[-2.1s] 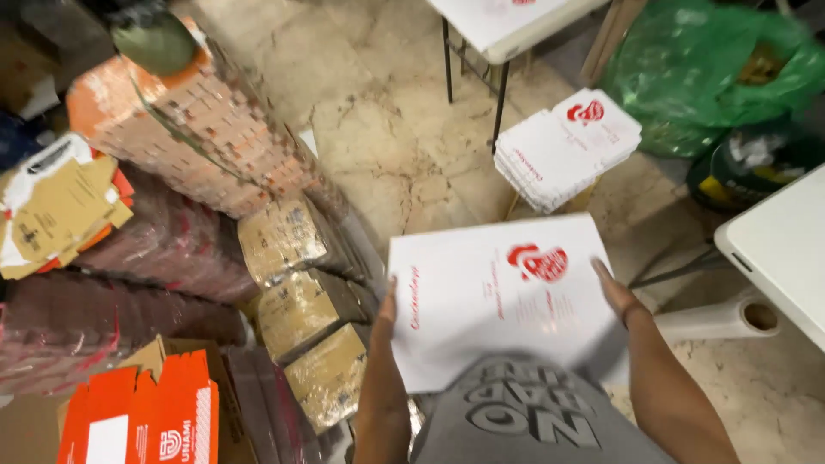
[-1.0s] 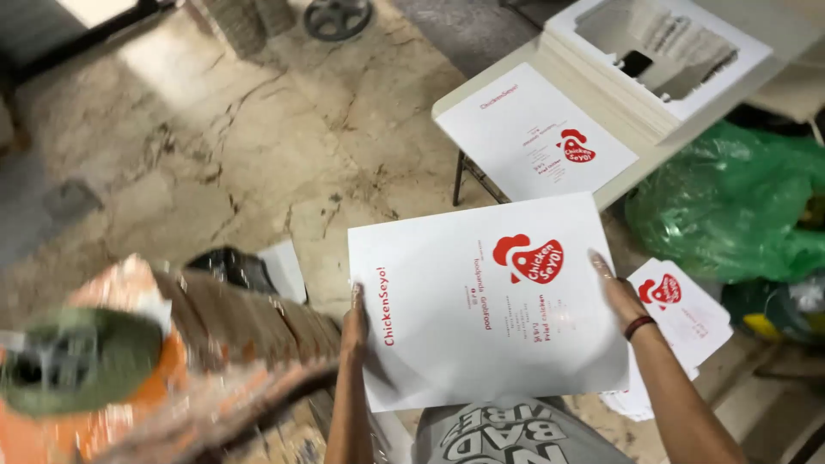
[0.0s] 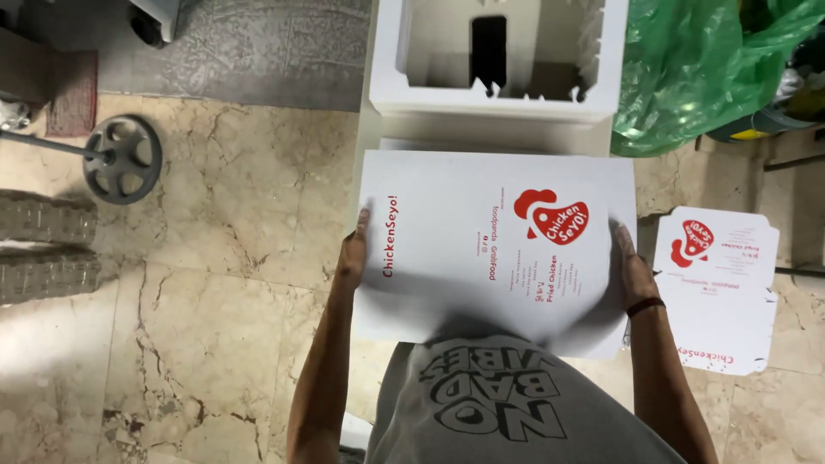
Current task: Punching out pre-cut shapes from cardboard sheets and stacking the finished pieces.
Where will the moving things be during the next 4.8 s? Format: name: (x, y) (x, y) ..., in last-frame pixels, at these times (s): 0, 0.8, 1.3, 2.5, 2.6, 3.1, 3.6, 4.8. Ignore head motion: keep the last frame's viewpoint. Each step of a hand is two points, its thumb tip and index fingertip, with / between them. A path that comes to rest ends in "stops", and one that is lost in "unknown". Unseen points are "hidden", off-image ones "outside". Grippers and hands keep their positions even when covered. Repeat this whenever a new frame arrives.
stack of white printed cardboard sheets: (495, 251) (470, 202) (460, 179) (493, 222) (493, 225) (469, 223) (461, 215) (500, 211)
left hand: (366, 208)/(371, 232) (387, 187)/(373, 192) (385, 203)/(369, 198) (388, 240)/(364, 223) (388, 241)/(367, 227) (389, 244)/(372, 235) (379, 211)/(364, 195) (391, 148)/(389, 121)
right hand: (627, 237)/(619, 229) (621, 239)/(605, 225) (568, 212)/(588, 237) (579, 284)/(586, 289) (583, 284)/(587, 291) (584, 291)/(587, 292) (585, 288)/(603, 297) (542, 288)/(580, 286)

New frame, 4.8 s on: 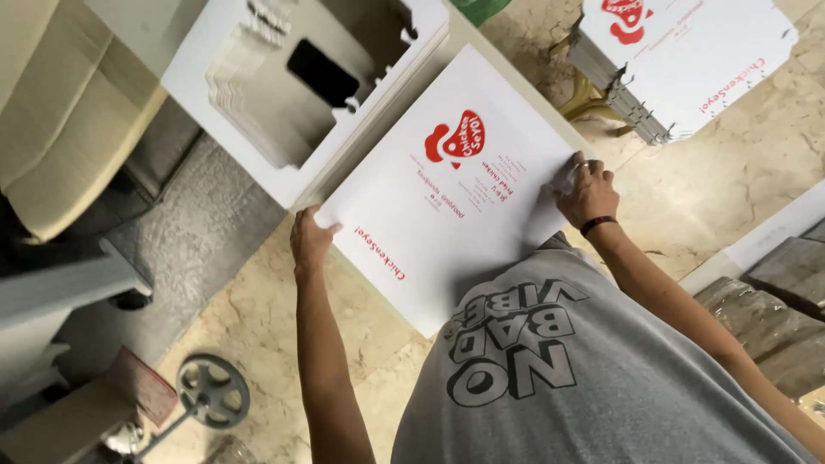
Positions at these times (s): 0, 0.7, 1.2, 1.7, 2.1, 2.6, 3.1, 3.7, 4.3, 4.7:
stack of white printed cardboard sheets: (454, 191) (452, 200) (444, 210) (430, 227) (384, 172) stops
white die-cut cardboard sheet frame: hidden hidden hidden hidden (436, 220) (437, 225) (466, 228) (459, 220) (459, 217) (467, 222)
left hand: (341, 226)/(319, 211) (337, 227)/(317, 213) (337, 245)/(342, 238) (364, 296)/(360, 275) (396, 315)/(380, 304) (395, 339)/(378, 324) (440, 342)/(415, 332) (558, 196)/(493, 164) (527, 202)/(513, 157) (522, 201)/(491, 151)
right hand: (551, 196)/(577, 161) (553, 196)/(577, 158) (552, 197)/(574, 158) (554, 190)/(577, 158) (558, 195)/(581, 164) (572, 220)/(587, 218) (599, 220)/(591, 218) (584, 219)/(602, 226) (508, 121)/(515, 126) (485, 111)/(493, 110)

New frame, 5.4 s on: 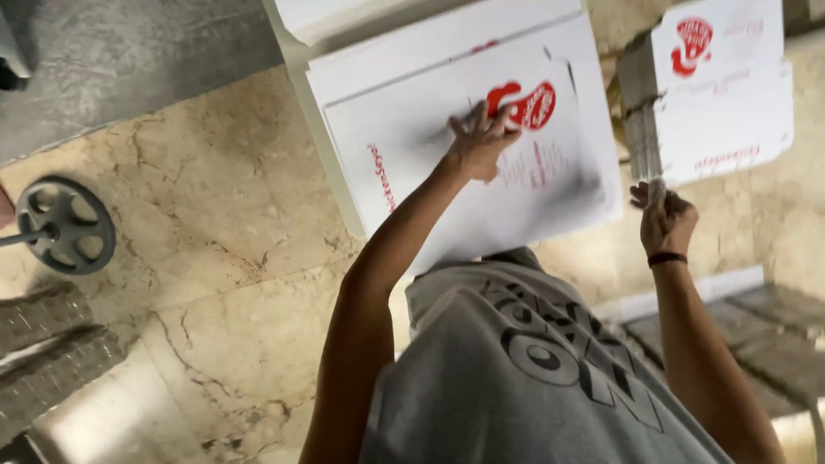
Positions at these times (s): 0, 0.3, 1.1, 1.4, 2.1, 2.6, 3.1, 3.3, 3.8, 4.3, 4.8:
white die-cut cardboard sheet frame: (470, 139) (472, 144) (459, 142) (468, 151) (448, 149) (469, 158) (466, 157) (463, 155) (469, 169) (463, 171) (460, 189)
left hand: (487, 173)/(520, 131) (487, 217)/(514, 167) (479, 195)/(511, 167) (491, 207)/(525, 161) (476, 217)/(510, 178) (473, 214)/(512, 178) (463, 195)/(509, 177) (440, 211)/(480, 187) (448, 232)/(480, 191) (417, 228)/(441, 187) (406, 219)/(443, 189)
right hand: (656, 175)/(637, 186) (574, 232)/(562, 236) (538, 230)/(504, 241) (540, 228)/(537, 219) (493, 201)/(499, 228) (504, 216)/(503, 214) (505, 211)/(503, 213) (502, 205)/(501, 218) (471, 244)/(468, 235) (491, 237)/(488, 236) (437, 257)/(438, 257)

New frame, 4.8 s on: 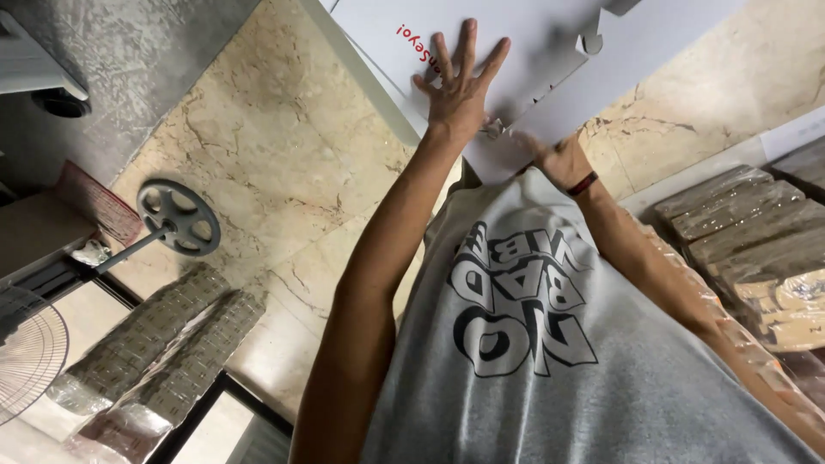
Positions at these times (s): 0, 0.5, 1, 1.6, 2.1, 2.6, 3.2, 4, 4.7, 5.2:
white die-cut cardboard sheet frame: (528, 39) (531, 10) outside (565, 6) outside outside outside outside outside outside
left hand: (468, 106)/(506, 48) (462, 94)/outside (477, 81)/outside outside (461, 105)/(456, 91) (543, 138)/(540, 128) outside outside outside outside
right hand: (518, 138)/(518, 138) (525, 136)/(509, 136) (506, 145)/(491, 145) (593, 112)/(612, 109) outside outside outside outside outside outside

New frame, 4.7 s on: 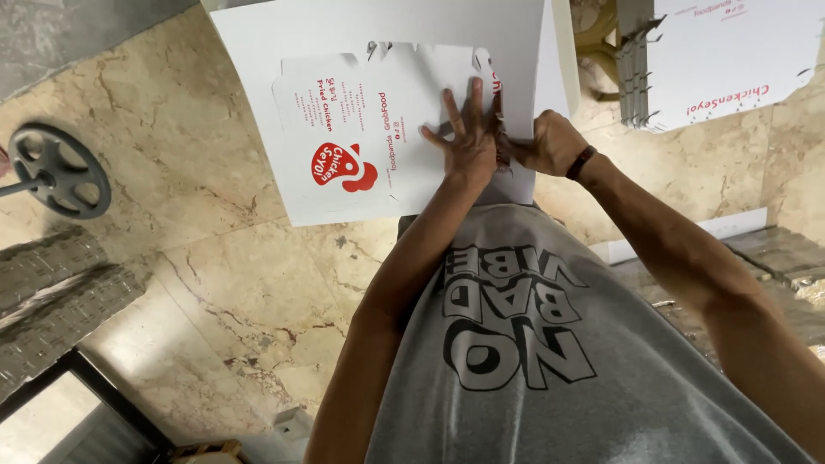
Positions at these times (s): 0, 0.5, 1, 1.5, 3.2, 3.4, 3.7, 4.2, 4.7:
white die-cut cardboard sheet frame: (387, 110) (389, 105) (391, 111) (396, 111) (382, 84) (394, 95) (399, 93) (399, 108) (402, 106)
left hand: (487, 144)/(503, 93) (485, 150)/(504, 90) (489, 157)/(503, 94) (514, 179)/(511, 107) (488, 124)/(500, 90) (491, 145)/(520, 93) (429, 166)/(479, 128) (445, 166)/(478, 123) (417, 173)/(443, 123)
right hand: (505, 149)/(517, 150) (499, 109)/(524, 132) (516, 129)/(536, 139) (533, 182)/(524, 188) (497, 190)/(507, 197) (523, 166)/(527, 167) (476, 166)/(468, 191) (465, 175)/(460, 205) (438, 180)/(432, 193)

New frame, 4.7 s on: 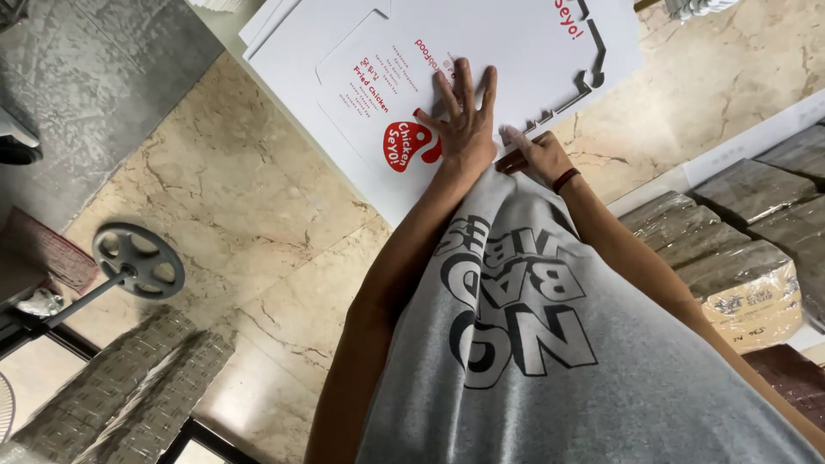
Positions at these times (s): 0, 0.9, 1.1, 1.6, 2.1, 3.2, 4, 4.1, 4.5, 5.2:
white die-cut cardboard sheet frame: (445, 64) (450, 58) (451, 71) (448, 36) (448, 36) (451, 49) (428, 2) outside outside outside
left hand: (477, 133)/(493, 65) (472, 122)/(498, 56) (475, 122)/(497, 59) (407, 140)/(362, 121) (394, 166)/(345, 174) (360, 160)/(320, 156) (334, 153)/(274, 153) (307, 125)/(241, 125) outside outside
right hand: (506, 127)/(499, 147) (508, 131)/(498, 147) (507, 133)/(502, 166) (575, 127)/(573, 135) (596, 43)/outside outside outside outside outside outside

